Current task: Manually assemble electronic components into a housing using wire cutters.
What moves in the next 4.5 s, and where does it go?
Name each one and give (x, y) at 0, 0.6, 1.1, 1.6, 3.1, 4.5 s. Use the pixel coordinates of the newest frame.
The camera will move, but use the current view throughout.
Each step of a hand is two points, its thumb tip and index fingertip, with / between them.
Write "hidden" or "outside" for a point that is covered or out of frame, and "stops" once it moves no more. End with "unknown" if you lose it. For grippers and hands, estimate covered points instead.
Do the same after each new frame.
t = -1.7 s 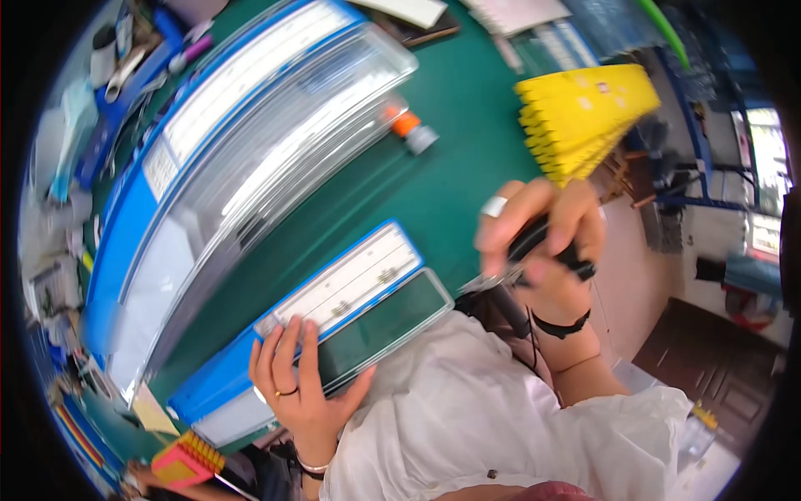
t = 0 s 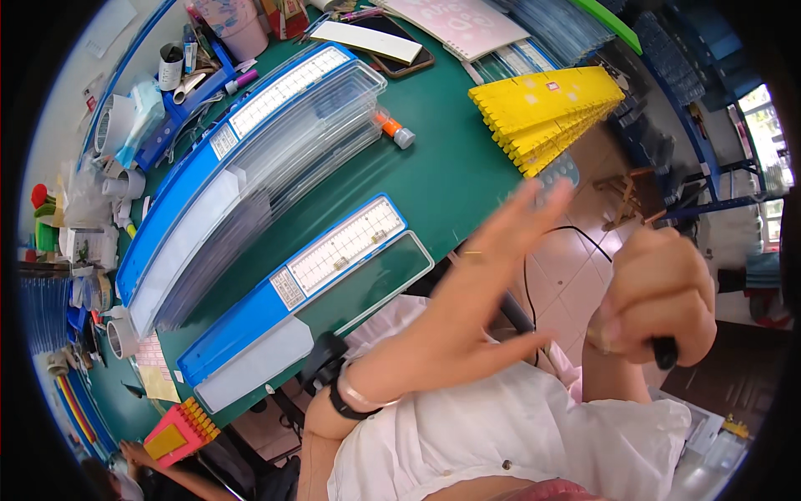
black-handled wire cutters: (661, 347) (715, 234) (479, 335) (400, 356) (380, 355) (369, 339)
thin fishing line with hooks: (526, 261) (561, 308) (316, 368) (272, 387) (258, 382) (256, 375)
left hand: (565, 327)/(559, 212) (299, 356)/(314, 353) (191, 379)/(183, 368) (198, 380)/(192, 382) (195, 379)/(190, 388) (197, 379)/(185, 385)
right hand: (608, 351)/(602, 322) (745, 230)/(737, 219) (428, 361)/(419, 343) (382, 376)/(363, 367) (370, 375)/(350, 366) (360, 348)/(334, 344)

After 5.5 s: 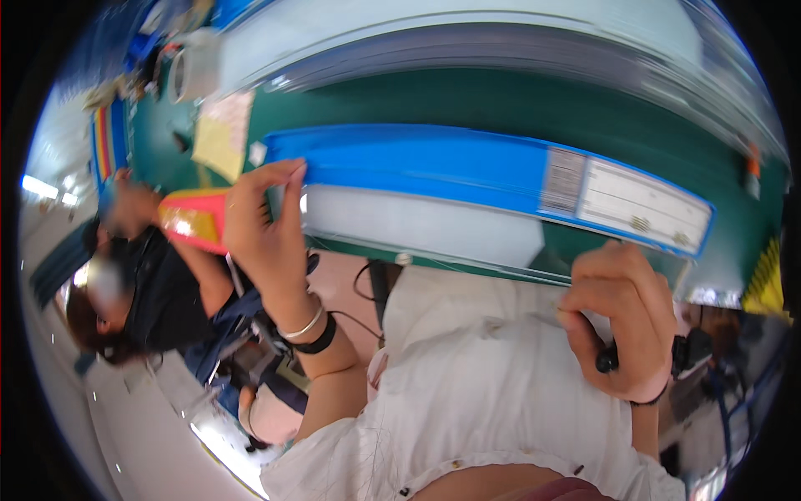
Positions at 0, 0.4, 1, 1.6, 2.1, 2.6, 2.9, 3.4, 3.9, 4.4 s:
black-handled wire cutters: (607, 357) (675, 296) (747, 313) (707, 251) (697, 252) (697, 254) (696, 255) (692, 254) (692, 250) (722, 277)
thin fishing line with hooks: (438, 244) (572, 210) (686, 261) (660, 215) (637, 218) (640, 231) (642, 232) (638, 224) (639, 223) (677, 240)
left hand: (297, 172)/(287, 176) (460, 166)/(437, 145) (623, 215)/(635, 211) (618, 202)/(628, 174) (608, 304)/(644, 230) (587, 308)/(618, 228) (584, 309)/(619, 230) (594, 299)/(608, 224) (603, 287)/(616, 217) (645, 245)/(665, 249)
right hand: (560, 309)/(572, 296) (641, 255)/(655, 248) (746, 305)/(771, 277) (694, 261)/(730, 251) (702, 257)/(721, 257) (705, 251)/(721, 263) (706, 250)/(722, 263) (701, 249)/(722, 259) (700, 249)/(722, 257) (729, 278)/(745, 278)

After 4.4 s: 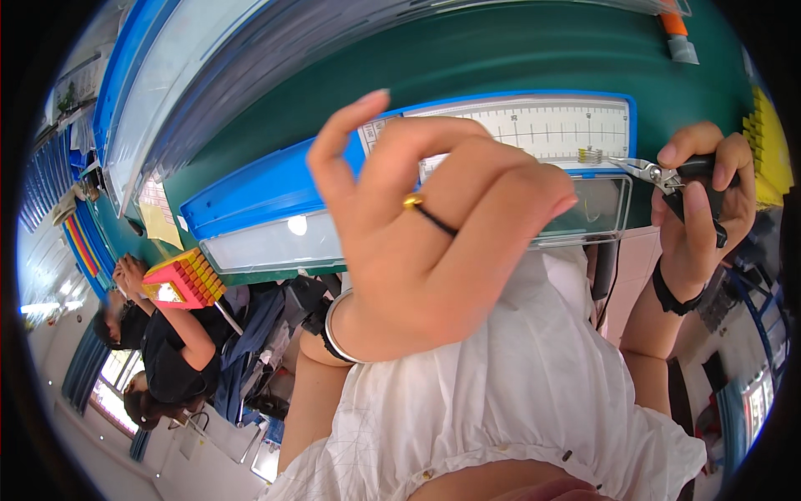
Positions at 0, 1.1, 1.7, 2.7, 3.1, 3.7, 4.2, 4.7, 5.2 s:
black-handled wire cutters: (673, 183) (664, 168) (669, 170) (666, 168) (670, 169) (669, 168) (674, 169) (667, 174) (674, 176)
left hand: (518, 182)/(536, 179) (552, 270)/(567, 163) (558, 264)/(568, 165) (555, 259)/(563, 163) (552, 256)/(572, 165) (554, 253)/(562, 161) (554, 253)/(560, 163) (556, 253)/(556, 163) (559, 247)/(564, 160)
right hand: (684, 181)/(711, 174) (674, 185)/(705, 166) (684, 161)/(710, 167) (680, 162)/(707, 159) (684, 163)/(713, 165) (684, 165)/(713, 163) (689, 166)/(717, 162) (679, 171)/(707, 169) (681, 171)/(711, 171)

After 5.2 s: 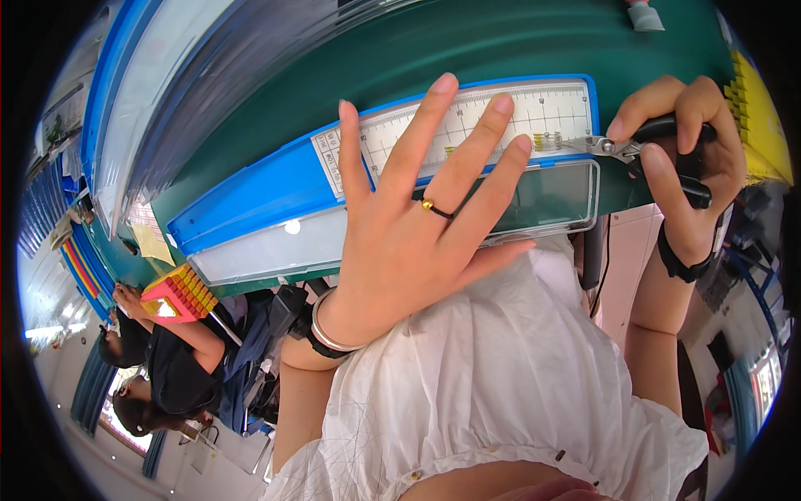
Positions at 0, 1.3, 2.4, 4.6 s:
black-handled wire cutters: (640, 152) (641, 152) (776, 210) (722, 358)
left hand: (524, 238)/(518, 148) (519, 240)/(521, 148) (507, 229)/(520, 143) (225, 328)/(214, 337)

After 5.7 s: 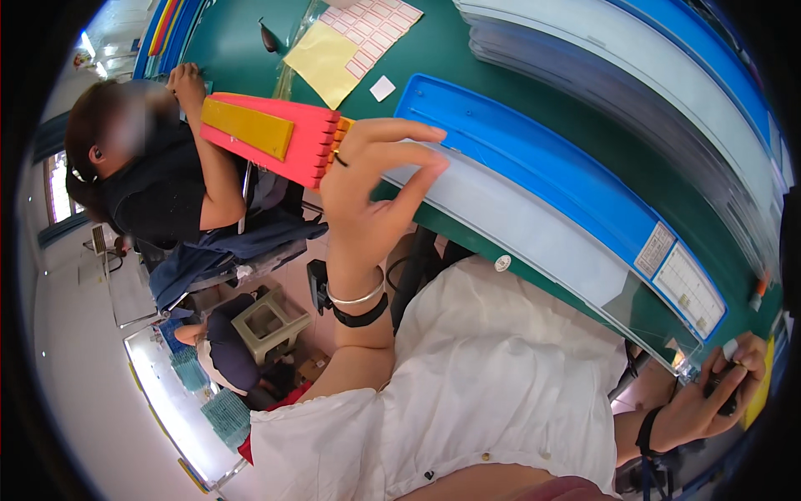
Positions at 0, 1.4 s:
left hand: (442, 165)/(428, 156) (481, 177)/(489, 164)
right hand: (744, 369)/(746, 352) (732, 363)/(730, 355)

